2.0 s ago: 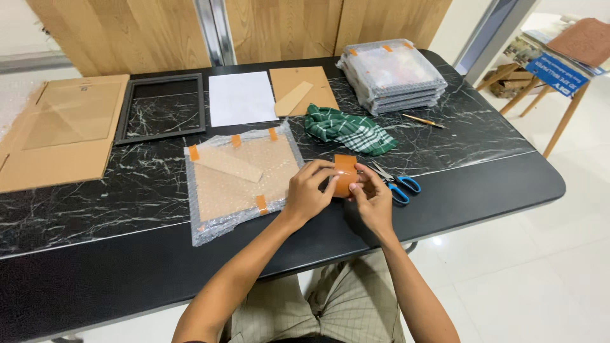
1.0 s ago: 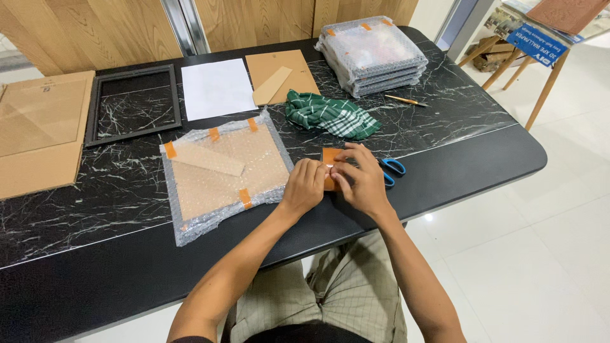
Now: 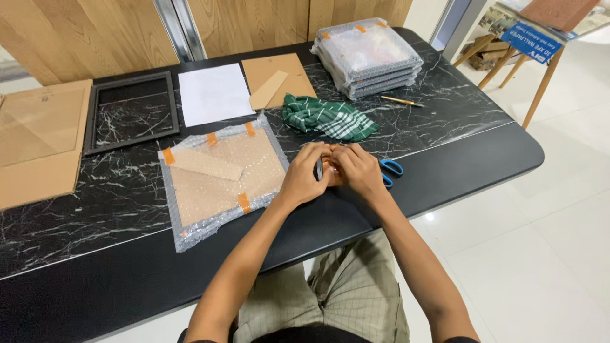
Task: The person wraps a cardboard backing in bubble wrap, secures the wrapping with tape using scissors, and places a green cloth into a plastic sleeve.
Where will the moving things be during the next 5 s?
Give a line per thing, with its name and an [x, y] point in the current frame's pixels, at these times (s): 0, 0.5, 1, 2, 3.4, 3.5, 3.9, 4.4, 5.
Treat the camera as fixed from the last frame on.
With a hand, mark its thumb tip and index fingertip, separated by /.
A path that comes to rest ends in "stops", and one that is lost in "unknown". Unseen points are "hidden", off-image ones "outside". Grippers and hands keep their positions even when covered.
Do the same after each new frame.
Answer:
blue-handled scissors: [386, 169] [386, 169] [386, 169] [395, 169] [370, 159] [370, 159] [383, 152] [351, 174] [352, 167]
short orange tape strip: hidden hidden hidden hidden hidden hidden hidden [334, 156] [309, 145]
left hand: [332, 168]/[332, 155] [330, 151]/[330, 154] [326, 149]/[329, 151] [330, 159]/[330, 153] [334, 169]/[332, 153] [334, 170]/[331, 154] [337, 172]/[333, 155] [323, 154]/[327, 155] [299, 151]/[304, 146]
right hand: [333, 156]/[336, 155] [341, 158]/[341, 151] [341, 151]/[340, 151] [407, 182]/[402, 170] [380, 166]/[372, 154] [380, 166]/[373, 155] [392, 168]/[389, 149] [331, 183]/[342, 171] [337, 181]/[347, 168]

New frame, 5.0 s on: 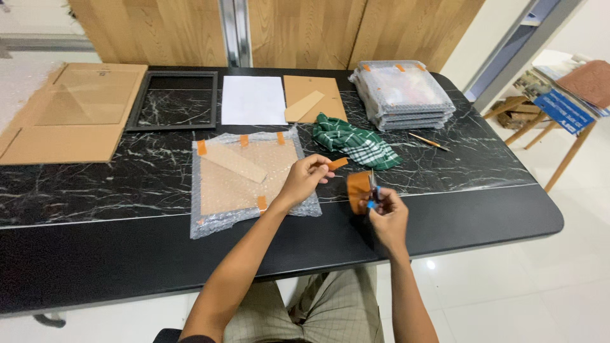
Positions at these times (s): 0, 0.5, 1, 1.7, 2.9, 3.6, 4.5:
orange tape roll: [359, 192] [395, 183] [386, 186] stops
blue-handled scissors: [374, 193] [352, 173] [330, 173] [340, 181] stops
short orange tape strip: [337, 164] [285, 165] [261, 174] hidden hidden [210, 208] hidden
left hand: [326, 167]/[332, 164] [276, 167]/[278, 164] [254, 179]/[255, 174] [212, 236]/[205, 224] [208, 217]/[207, 216] [205, 215]/[206, 212] [212, 220]/[210, 212]
right hand: [356, 203]/[368, 193] [358, 190]/[366, 178] [327, 179]/[337, 174] [230, 224]/[217, 195] [226, 212]/[214, 190] [215, 218]/[215, 207] [219, 206]/[221, 185]

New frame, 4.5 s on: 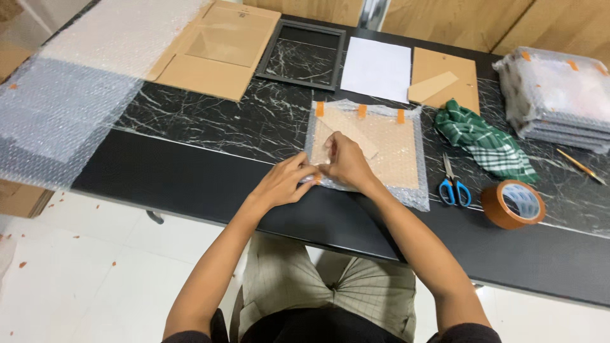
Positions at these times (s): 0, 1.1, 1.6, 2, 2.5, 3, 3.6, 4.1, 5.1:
orange tape roll: [513, 204] [504, 212] [521, 230] [521, 230] [518, 226] [504, 217] [482, 217] [453, 196] [459, 191]
blue-handled scissors: [452, 184] [452, 184] [452, 184] [452, 184] [452, 184] [452, 184] [452, 184] [460, 174] [520, 199]
left hand: [315, 183]/[315, 175] [497, 232]/[516, 181] [511, 233]/[529, 212] [515, 230]/[528, 219] [521, 210]/[516, 211] [507, 200]/[498, 204] [495, 203]/[491, 203] [457, 172]/[454, 175] [471, 170]/[465, 173]
right hand: [320, 171]/[326, 151] [499, 233]/[510, 225] [544, 239]/[563, 227] [536, 230]/[539, 224] [537, 221]/[539, 212] [526, 209]/[521, 212] [507, 204]/[505, 209] [445, 183]/[452, 187] [531, 216]/[528, 197]

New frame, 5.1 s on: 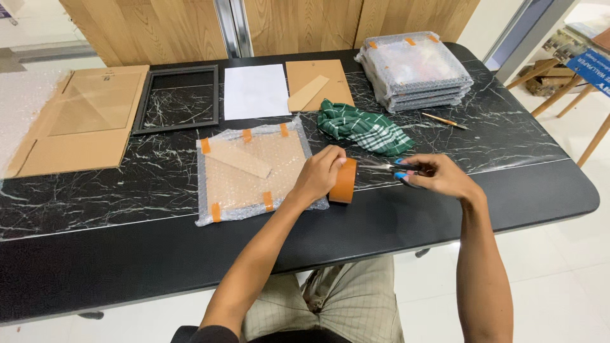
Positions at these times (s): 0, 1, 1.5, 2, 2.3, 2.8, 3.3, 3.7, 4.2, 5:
orange tape roll: [343, 180] [346, 186] [346, 186] [347, 184] [345, 187] [344, 189] [341, 170] [350, 163] [360, 155] [360, 155]
blue-handled scissors: [393, 169] [383, 175] [378, 174] [398, 168] [381, 172] [391, 176] stops
short orange tape strip: hidden hidden hidden [352, 163] [352, 157] [345, 144] [313, 150] [311, 153] [314, 165] [319, 184]
left hand: [345, 159]/[343, 162] [338, 171]/[346, 167] [339, 173]/[346, 168] [344, 182]/[345, 164] [342, 168]/[346, 158] [337, 167]/[340, 147] [308, 157]/[311, 151] [291, 166]/[295, 158] [307, 203]/[309, 201] [306, 197]/[303, 199]
right hand: [406, 179]/[400, 164] [398, 181]/[390, 173] [393, 184]/[386, 173] [410, 181]/[409, 168] [389, 185]/[391, 170] [346, 188]/[358, 166] [324, 181]/[337, 152] [316, 152]/[317, 148] [316, 211]/[317, 182] [320, 193]/[320, 184]

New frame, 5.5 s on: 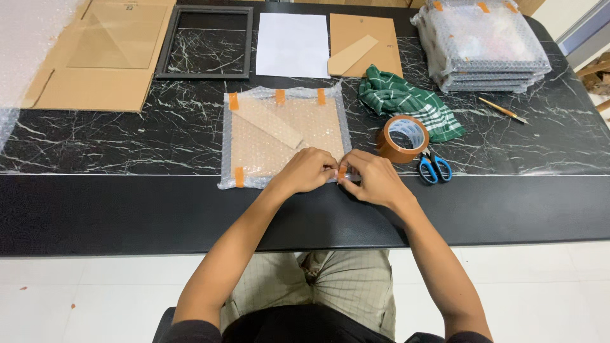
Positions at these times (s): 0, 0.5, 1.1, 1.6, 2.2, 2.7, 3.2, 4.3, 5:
bubble-wrapped picture frame: [285, 137] [285, 136] [287, 137] [289, 139] [289, 140] [293, 139] [299, 86] [293, 138] [295, 146]
green plaid cloth: [407, 101] [407, 101] [407, 101] [407, 101] [407, 101] [407, 101] [407, 101] [383, 87] [317, 96]
left hand: [334, 170]/[334, 175] [332, 178]/[333, 166] [342, 181]/[336, 173] [275, 135]/[270, 108] [235, 108]/[234, 102] [235, 127]/[225, 138] [218, 105]/[210, 87] [231, 144]/[233, 129] [281, 180]/[263, 174]
right hand: [342, 181]/[343, 171] [339, 174]/[341, 167] [341, 166]/[346, 152] [299, 132]/[302, 98] [323, 107]/[328, 84] [342, 123]/[349, 126] [361, 94]/[368, 86] [401, 92]/[409, 77] [303, 108]/[295, 87]

